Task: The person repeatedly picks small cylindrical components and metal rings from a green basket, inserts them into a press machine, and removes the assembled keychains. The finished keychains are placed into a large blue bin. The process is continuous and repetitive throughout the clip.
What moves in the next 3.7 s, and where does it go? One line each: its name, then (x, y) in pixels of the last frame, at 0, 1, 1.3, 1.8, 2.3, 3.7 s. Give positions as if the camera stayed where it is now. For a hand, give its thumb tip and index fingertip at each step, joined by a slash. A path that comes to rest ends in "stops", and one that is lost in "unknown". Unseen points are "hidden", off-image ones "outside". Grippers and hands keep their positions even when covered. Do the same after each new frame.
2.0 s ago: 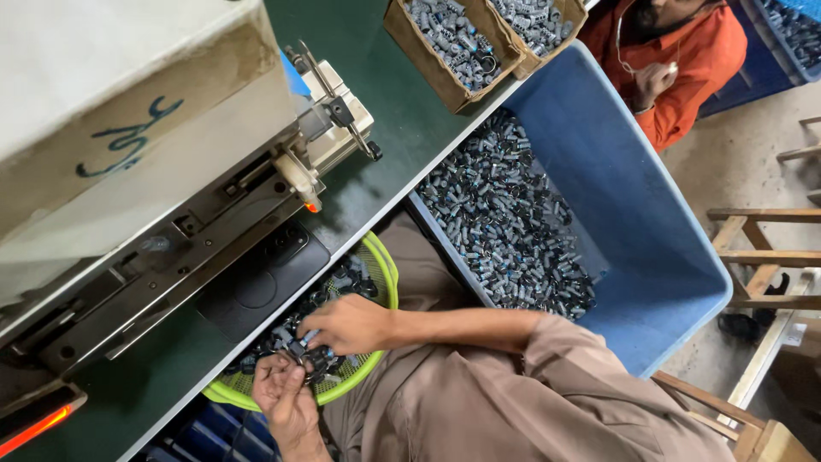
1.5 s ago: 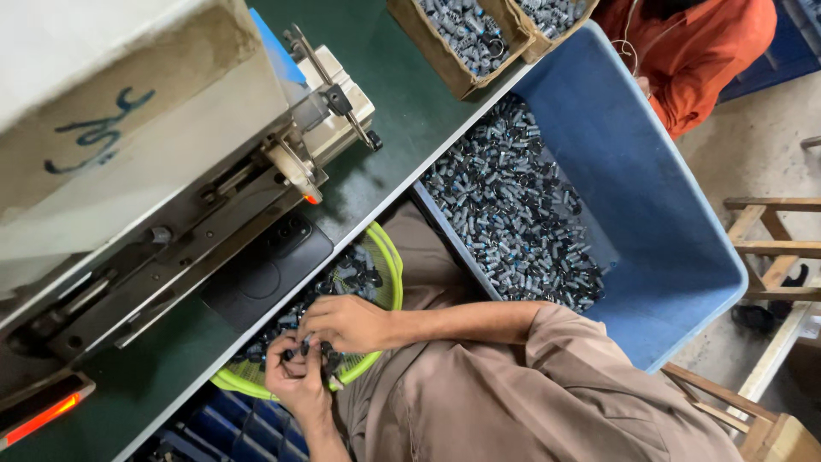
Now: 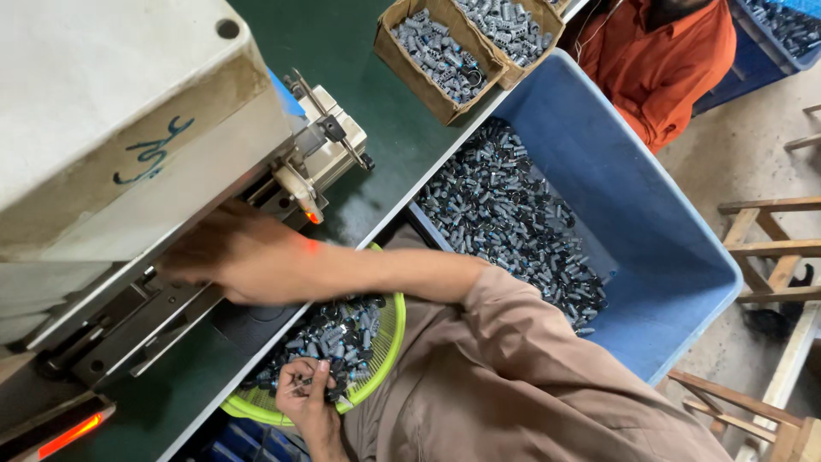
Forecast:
black keys with metal rings: (305, 381) (310, 373) (311, 367) (301, 373) (307, 360) (300, 360)
gray cylindrical component: hidden (344, 335) (312, 253) (242, 191) (239, 198) hidden
gray cylindrical component: hidden hidden hidden hidden (319, 335) (205, 220)
left hand: (326, 362)/(310, 370) (319, 354)/(315, 353) (308, 348)/(300, 347) (305, 356)/(295, 351) (319, 358)/(297, 347) (303, 360)/(283, 365)
right hand: (232, 291)/(174, 280) (330, 345)/(323, 338) (280, 269)/(267, 274) (248, 246)/(242, 260) (335, 330)/(327, 325) (311, 351)/(297, 344)

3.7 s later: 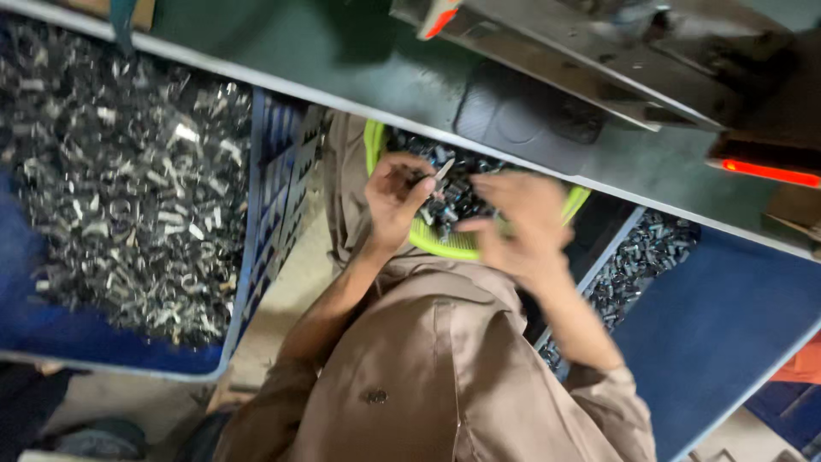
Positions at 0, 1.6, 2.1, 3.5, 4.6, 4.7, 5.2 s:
gray cylindrical component: hidden hidden (469, 213) (617, 8) hidden hidden hidden
black key with metal ring: hidden hidden (447, 215) (417, 226) hidden hidden hidden
gray cylindrical component: hidden hidden hidden hidden (452, 208) (467, 191) hidden
left hand: (431, 181)/(418, 163) (460, 180)/(474, 157) (463, 220)/(462, 206) (447, 217)/(447, 228) (430, 225)/(446, 215) (420, 225)/(434, 215) (433, 231)/(450, 196)

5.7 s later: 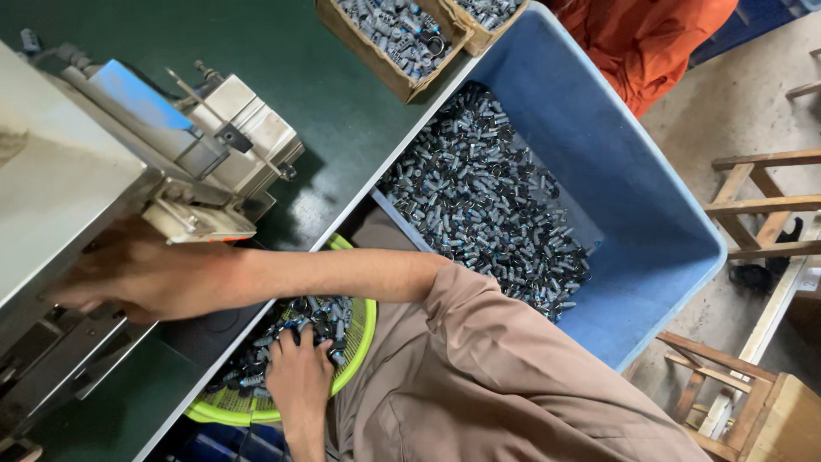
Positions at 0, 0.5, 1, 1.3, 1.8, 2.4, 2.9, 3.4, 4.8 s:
gray cylindrical component: hidden hidden hidden (300, 345) (269, 350) (290, 302) hidden hidden hidden
black key with metal ring: hidden hidden hidden (280, 371) (256, 379) (255, 376) (280, 389) (246, 412) hidden
left hand: (326, 345)/(308, 331) (329, 337)/(320, 334) (299, 354)/(289, 355) (273, 384)/(268, 385) (265, 371)/(253, 369) (256, 384)/(247, 380) (293, 367)/(291, 366) (263, 386)/(256, 381) (291, 382)/(278, 374)
right hand: (114, 317)/(7, 300) (82, 318)/(50, 291) (211, 359)/(174, 344) (295, 366)/(283, 343) (274, 351)/(263, 344) (290, 305)/(295, 284) (152, 282)/(101, 276) (241, 369)/(215, 377) (181, 265)/(176, 254)

